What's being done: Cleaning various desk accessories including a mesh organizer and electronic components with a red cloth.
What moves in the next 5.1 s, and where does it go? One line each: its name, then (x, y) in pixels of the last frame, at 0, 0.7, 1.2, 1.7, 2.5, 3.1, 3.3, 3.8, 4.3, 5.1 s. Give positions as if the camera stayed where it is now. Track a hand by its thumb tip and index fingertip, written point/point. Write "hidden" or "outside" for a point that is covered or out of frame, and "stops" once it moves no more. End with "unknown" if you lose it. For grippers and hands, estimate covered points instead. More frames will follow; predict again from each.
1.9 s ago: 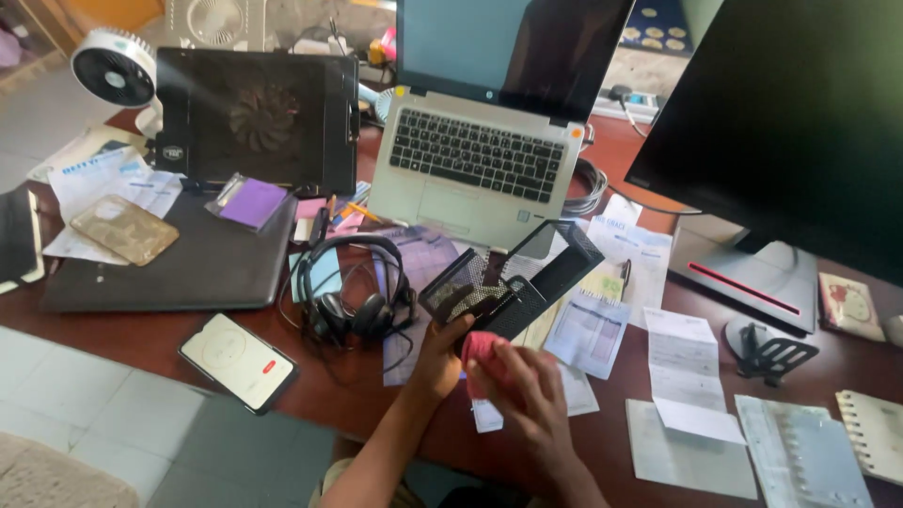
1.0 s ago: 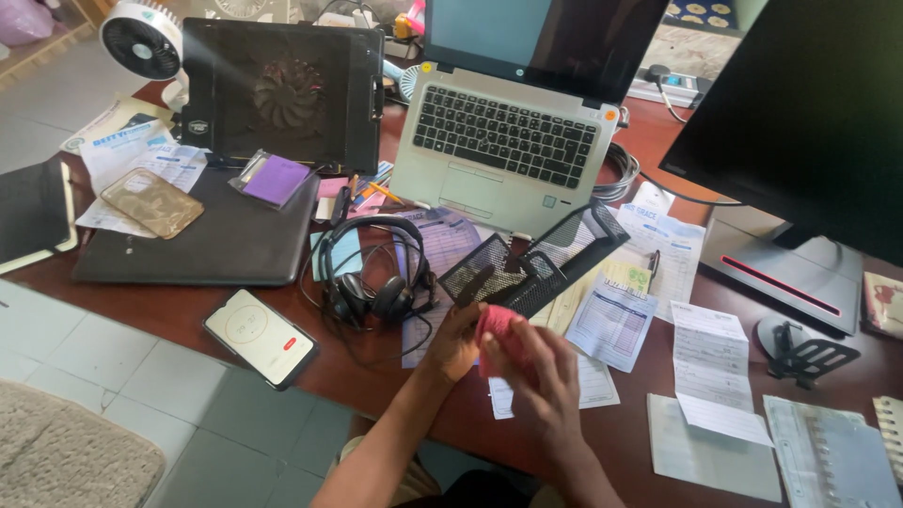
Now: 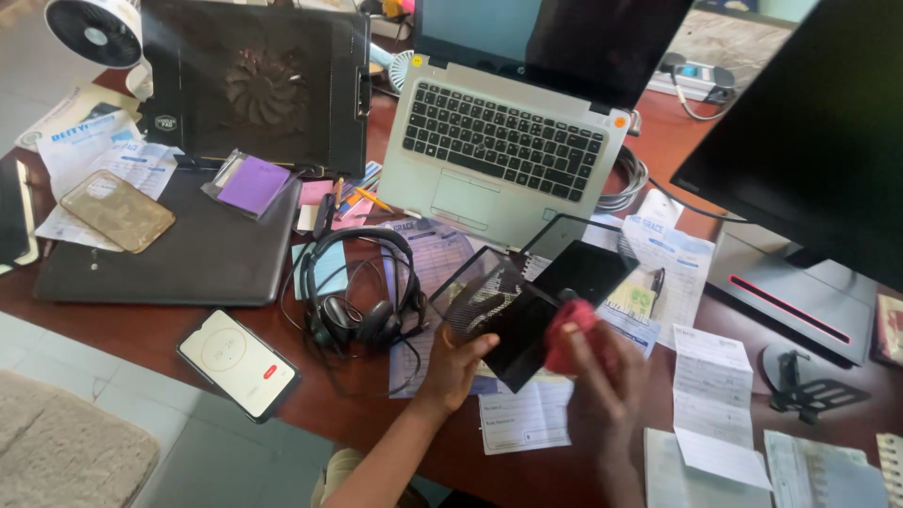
black mesh desk organizer: (529, 299) (561, 268) (570, 256) (576, 240) (541, 294) (538, 312) (514, 303) (536, 281) (552, 269) (584, 261)
red cloth: (570, 333) (661, 323) (726, 313) (596, 304) (598, 302) (555, 325) (625, 294) (547, 333) (501, 361) (590, 297)
left hand: (492, 338)/(490, 301) (518, 310)/(499, 253) (525, 304)/(498, 242) (547, 319)/(505, 215) (517, 348)/(493, 256) (502, 364)/(482, 307) (482, 338)/(463, 285) (469, 309)/(467, 269) (469, 309)/(475, 274) (490, 289)/(530, 279)
right hand: (577, 362)/(564, 336) (669, 358)/(677, 291) (719, 330)/(757, 266) (586, 280)/(588, 267) (599, 299)/(612, 269) (543, 343)/(558, 320) (600, 316)/(624, 276) (549, 350)/(533, 334) (520, 380)/(512, 363) (560, 339)/(580, 311)

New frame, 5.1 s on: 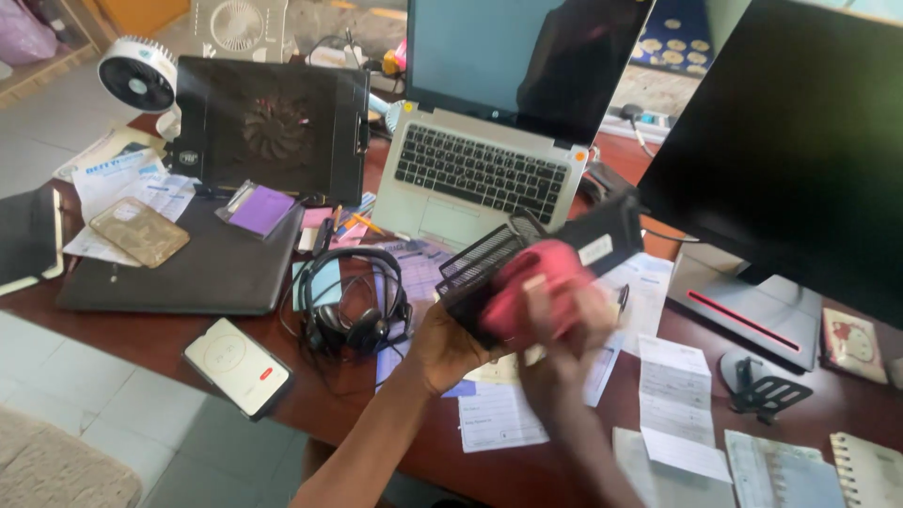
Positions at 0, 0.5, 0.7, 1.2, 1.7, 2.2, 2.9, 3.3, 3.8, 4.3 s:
black mesh desk organizer: (539, 265) (543, 260) (544, 258) (553, 244) (537, 239) (515, 260) (514, 264) (504, 276) (509, 275) (520, 288)
red cloth: (539, 286) (596, 257) (632, 239) (518, 307) (485, 306) (550, 276) (499, 320) (616, 309) (553, 341) (564, 363)
left hand: (461, 289)/(496, 282) (461, 277)/(518, 274) (467, 274)/(520, 273) (463, 280)/(480, 280) (467, 287)/(494, 281) (460, 293)/(453, 256) (455, 297)/(450, 257) (452, 299)/(438, 257) (482, 312)/(451, 259) (434, 262)/(497, 277)
right hand: (519, 327)/(529, 294) (594, 278)/(600, 257) (623, 264)/(645, 231) (508, 332)/(494, 320) (477, 334)/(460, 315) (538, 313)/(538, 288) (499, 341)/(490, 328) (635, 307)/(644, 275) (539, 313)/(542, 296) (572, 311)/(552, 307)

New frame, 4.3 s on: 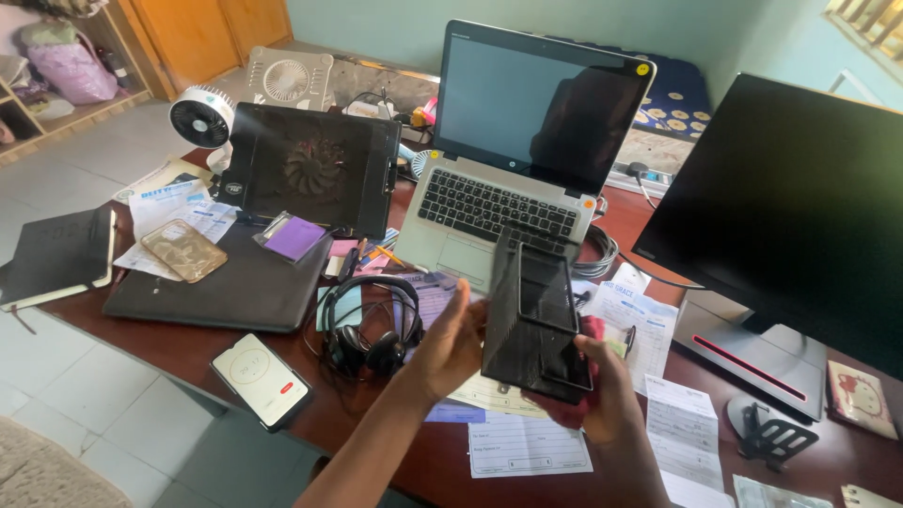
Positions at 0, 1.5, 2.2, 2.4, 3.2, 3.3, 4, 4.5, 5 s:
black mesh desk organizer: (536, 313) (495, 285) (509, 297) (513, 288) (515, 289) (515, 297) (501, 297) stops
red cloth: (576, 388) (512, 372) (571, 323) (534, 357) (518, 362) (508, 384) (514, 362) (552, 340) (500, 397)
left hand: (459, 283)/(515, 302) (441, 269)/(502, 268) (469, 279)/(530, 279) (468, 281)/(553, 315) (471, 285)/(546, 315) (468, 273)/(535, 288) (458, 284)/(532, 307) (464, 281)/(522, 288) (456, 276)/(521, 291)
right hand: (583, 338)/(565, 335) (505, 388)/(520, 352) (569, 331)/(591, 300) (519, 374)/(526, 344) (512, 376)/(513, 345) (501, 401)/(499, 367) (509, 375)/(518, 344) (537, 347)/(551, 316) (504, 409)/(503, 371)

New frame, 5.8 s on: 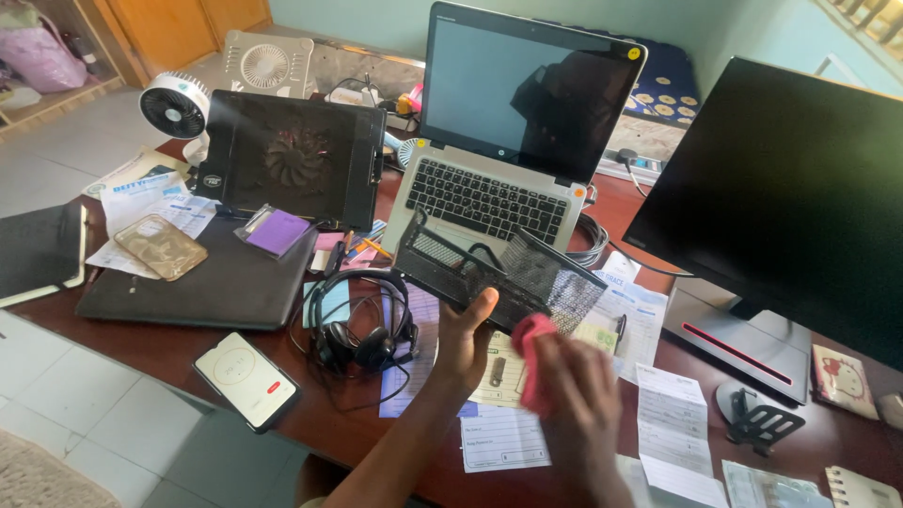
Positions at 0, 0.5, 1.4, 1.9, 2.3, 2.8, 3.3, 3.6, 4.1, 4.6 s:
black mesh desk organizer: (497, 278) (492, 291) (492, 296) (502, 290) (493, 278) (501, 296) (500, 298) (492, 308) stops
red cloth: (535, 356) (579, 318) (572, 313) (498, 370) (559, 381) (610, 347) (593, 361) (585, 364) stops
left hand: (492, 296)/(476, 263) (499, 317)/(475, 275) (492, 319)/(479, 288) (485, 310)/(475, 289) (470, 300)/(463, 266) (479, 313)/(470, 284) (467, 325)/(473, 308) (466, 337)/(466, 311) stops
right hand: (540, 366)/(542, 338) (580, 328)/(589, 289) (571, 331)/(582, 284) (498, 379)/(500, 342) (557, 379)/(575, 342) (590, 318)/(619, 281) (571, 322)/(589, 314) (565, 325)/(586, 316) (567, 329)/(586, 320) (564, 331)/(584, 324)

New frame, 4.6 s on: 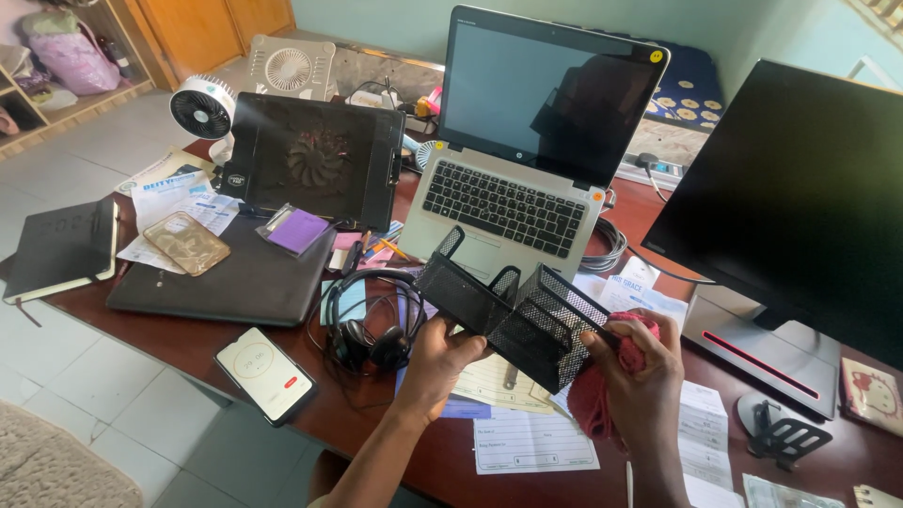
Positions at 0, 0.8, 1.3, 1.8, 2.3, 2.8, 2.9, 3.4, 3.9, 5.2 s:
black mesh desk organizer: (512, 312) (515, 314) (530, 311) (531, 323) (543, 307) (546, 308) (544, 307) (535, 304) (527, 300) (525, 300)
red cloth: (604, 377) (608, 376) (636, 366) (645, 341) (606, 357) (549, 368) (589, 357) (504, 392) (520, 387) (528, 380)
left hand: (483, 342)/(487, 318) (482, 344)/(490, 319) (439, 306)/(470, 303) (450, 286)/(474, 286) (464, 299)/(482, 306) (468, 310)/(482, 318) (464, 309)/(475, 319) (469, 313)/(483, 320) (468, 316)/(455, 315) (470, 316)/(451, 308)
right hand: (581, 340)/(601, 332) (585, 339)/(608, 330) (614, 333)/(628, 323) (614, 324)/(627, 307) (590, 340)/(613, 319) (547, 362)/(551, 345) (577, 350)/(579, 332) (493, 388)/(500, 371) (503, 375)/(517, 361) (510, 372)/(525, 358)

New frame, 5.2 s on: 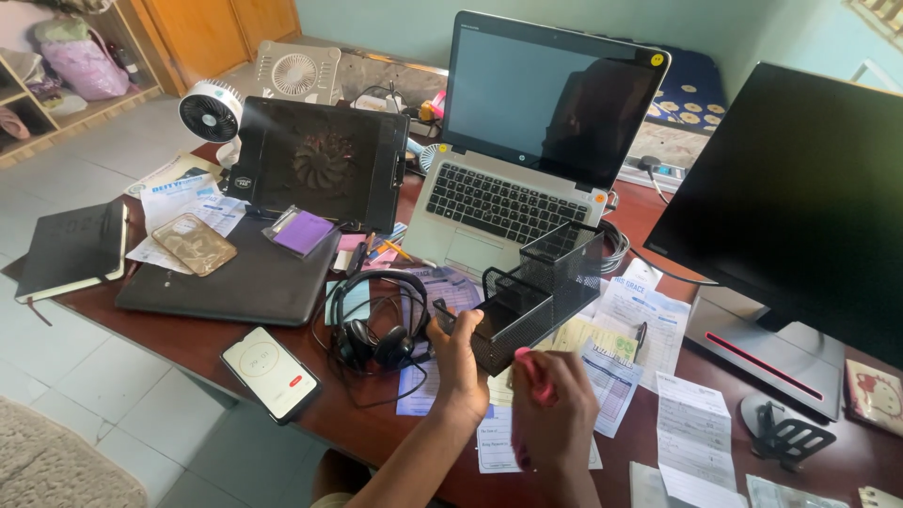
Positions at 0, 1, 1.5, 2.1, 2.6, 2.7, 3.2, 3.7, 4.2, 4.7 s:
black mesh desk organizer: (528, 299) (529, 301) (529, 295) (522, 293) (517, 294) (517, 294) (513, 289) (517, 287) (528, 286) (517, 283)
red cloth: (531, 378) (553, 358) (514, 378) (512, 385) (535, 386) (533, 385) (531, 402) (530, 400) (514, 392) (548, 389)
left hand: (473, 315)/(454, 307) (464, 313)/(461, 312) (465, 309)/(470, 314) (475, 313)/(447, 311) (483, 311)/(436, 306) (488, 313)/(437, 310) (497, 320)/(447, 306) (496, 319)/(450, 303) (474, 310)/(451, 291) (482, 317)/(456, 310)
right hand: (513, 370)/(527, 357) (536, 355)/(540, 336) (508, 379)/(509, 354) (498, 382)/(503, 361) (515, 372)/(533, 356) (510, 370)/(533, 353) (523, 370)/(533, 360) (520, 369)/(534, 362) (503, 385)/(512, 362) (529, 373)/(550, 353)

